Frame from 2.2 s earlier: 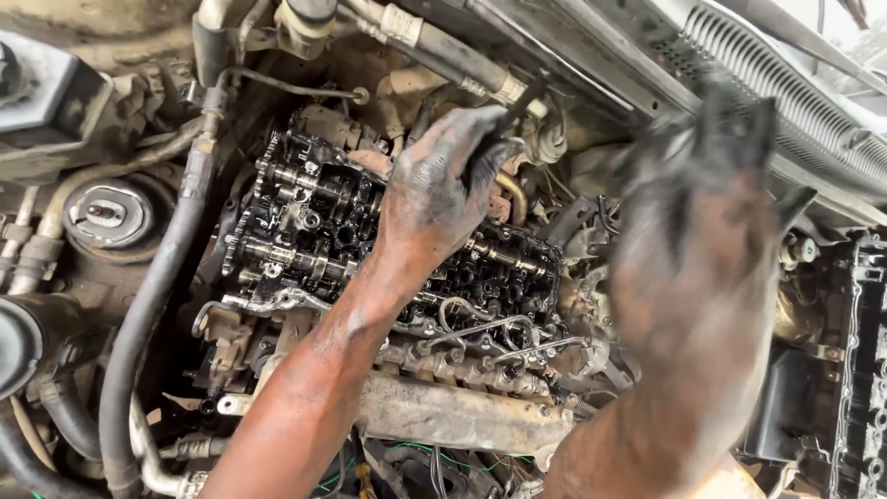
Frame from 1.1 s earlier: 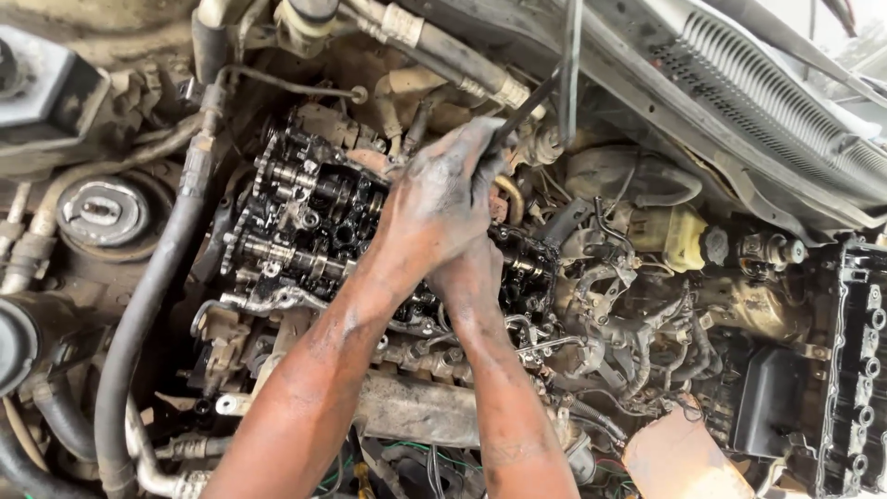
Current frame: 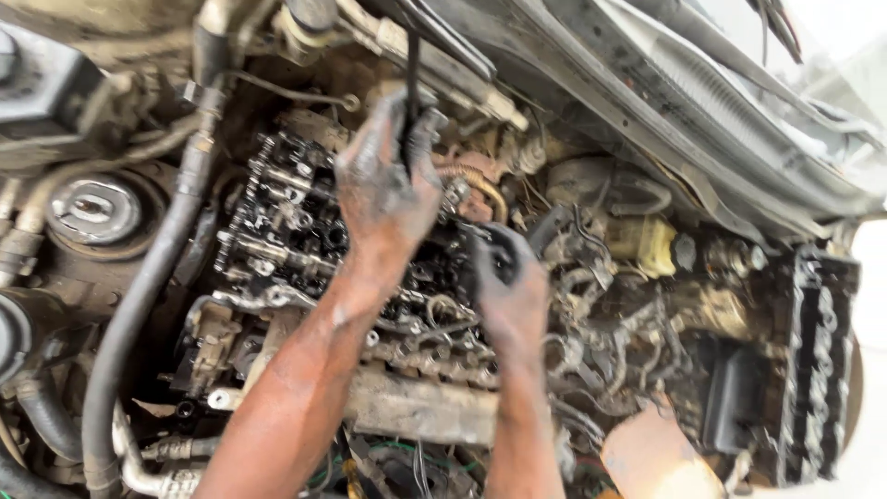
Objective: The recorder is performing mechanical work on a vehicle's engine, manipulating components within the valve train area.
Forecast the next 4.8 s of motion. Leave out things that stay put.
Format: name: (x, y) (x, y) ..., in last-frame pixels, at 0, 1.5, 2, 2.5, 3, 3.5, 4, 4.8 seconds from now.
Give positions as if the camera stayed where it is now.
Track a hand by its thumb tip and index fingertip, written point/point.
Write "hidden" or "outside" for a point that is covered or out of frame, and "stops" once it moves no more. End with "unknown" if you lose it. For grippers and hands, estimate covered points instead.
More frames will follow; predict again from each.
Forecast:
metal T-handle socket wrench: (412, 86) (477, 157) (381, 136) (433, 120) (408, 115) (448, 113) (459, 104) (467, 118)
left hand: (427, 121)/(418, 98) (470, 193)/(466, 162) (381, 154)/(397, 135) (407, 167)/(418, 132) (403, 149)/(411, 107) (437, 162)/(445, 144) (420, 157)/(434, 89) (430, 162)/(436, 97)

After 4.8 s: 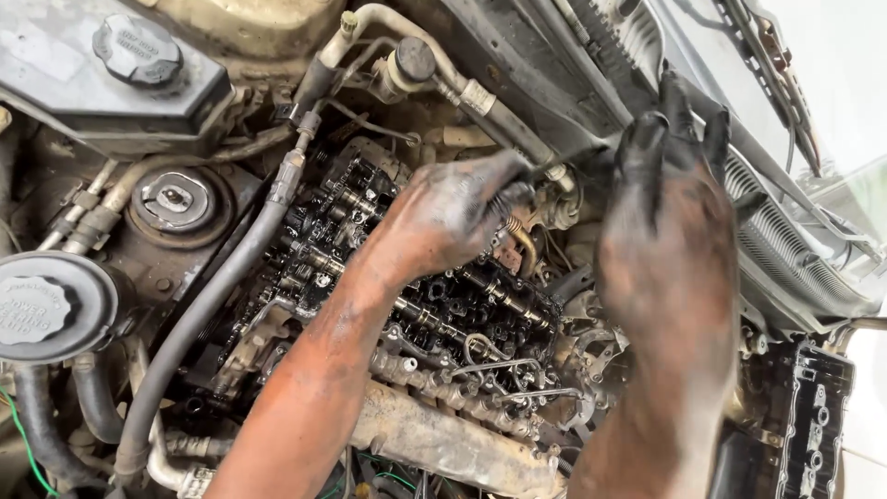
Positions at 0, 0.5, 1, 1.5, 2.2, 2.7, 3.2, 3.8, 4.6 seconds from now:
metal T-handle socket wrench: (538, 172) (545, 185) (527, 145) (547, 170) (539, 140) (540, 152) (525, 146) (546, 160) (512, 149)
left hand: (497, 203)/(514, 151) (512, 221)/(534, 201) (503, 183)/(513, 173) (514, 202)/(523, 185) (498, 188)/(518, 175) (503, 177)/(523, 148) (496, 186)/(521, 144) (515, 186)/(529, 151) (497, 181)/(518, 141)
right hand: (633, 135)/(578, 199) (652, 147)/(593, 205) (646, 173)/(587, 180) (636, 173)/(582, 135) (679, 157)/(633, 133) (587, 132)/(591, 118) (587, 102)/(568, 109) (573, 146)/(569, 203) (611, 85)/(580, 83)

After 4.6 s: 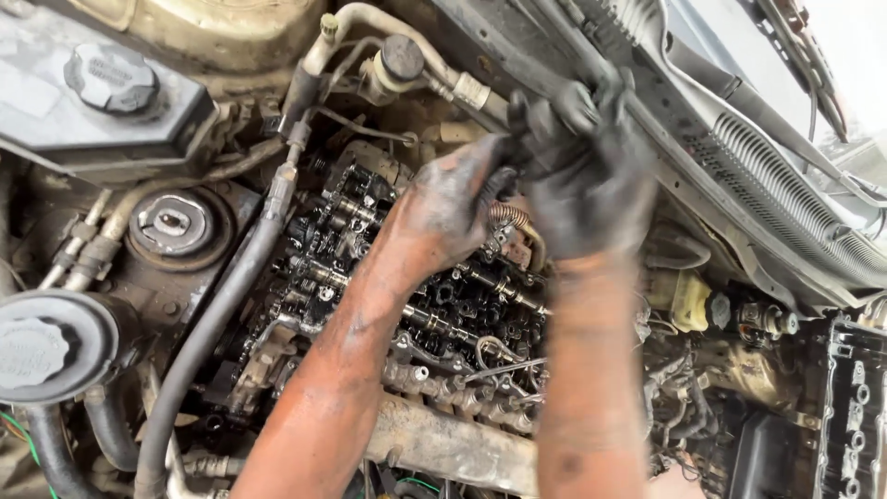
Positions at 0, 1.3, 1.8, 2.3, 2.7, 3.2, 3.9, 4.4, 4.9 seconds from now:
metal T-handle socket wrench: (509, 146) (550, 140) (521, 141) (546, 169) (532, 153) (540, 155) (563, 169) (551, 157) (559, 161)
left hand: (496, 179)/(515, 136) (513, 181)/(533, 137) (501, 184)/(510, 161) (500, 193)/(507, 170) (508, 178)/(509, 159) (518, 184)/(527, 155) (524, 188)/(530, 160) (525, 188)/(529, 164) (529, 186)/(537, 157)
right hand: (609, 73)/(575, 73) (625, 139)/(592, 169) (659, 171)/(652, 151) (660, 158)/(643, 134) (633, 154)/(629, 166) (630, 147)/(604, 137) (616, 99)/(611, 80) (631, 175)/(626, 159) (675, 186)/(698, 146)

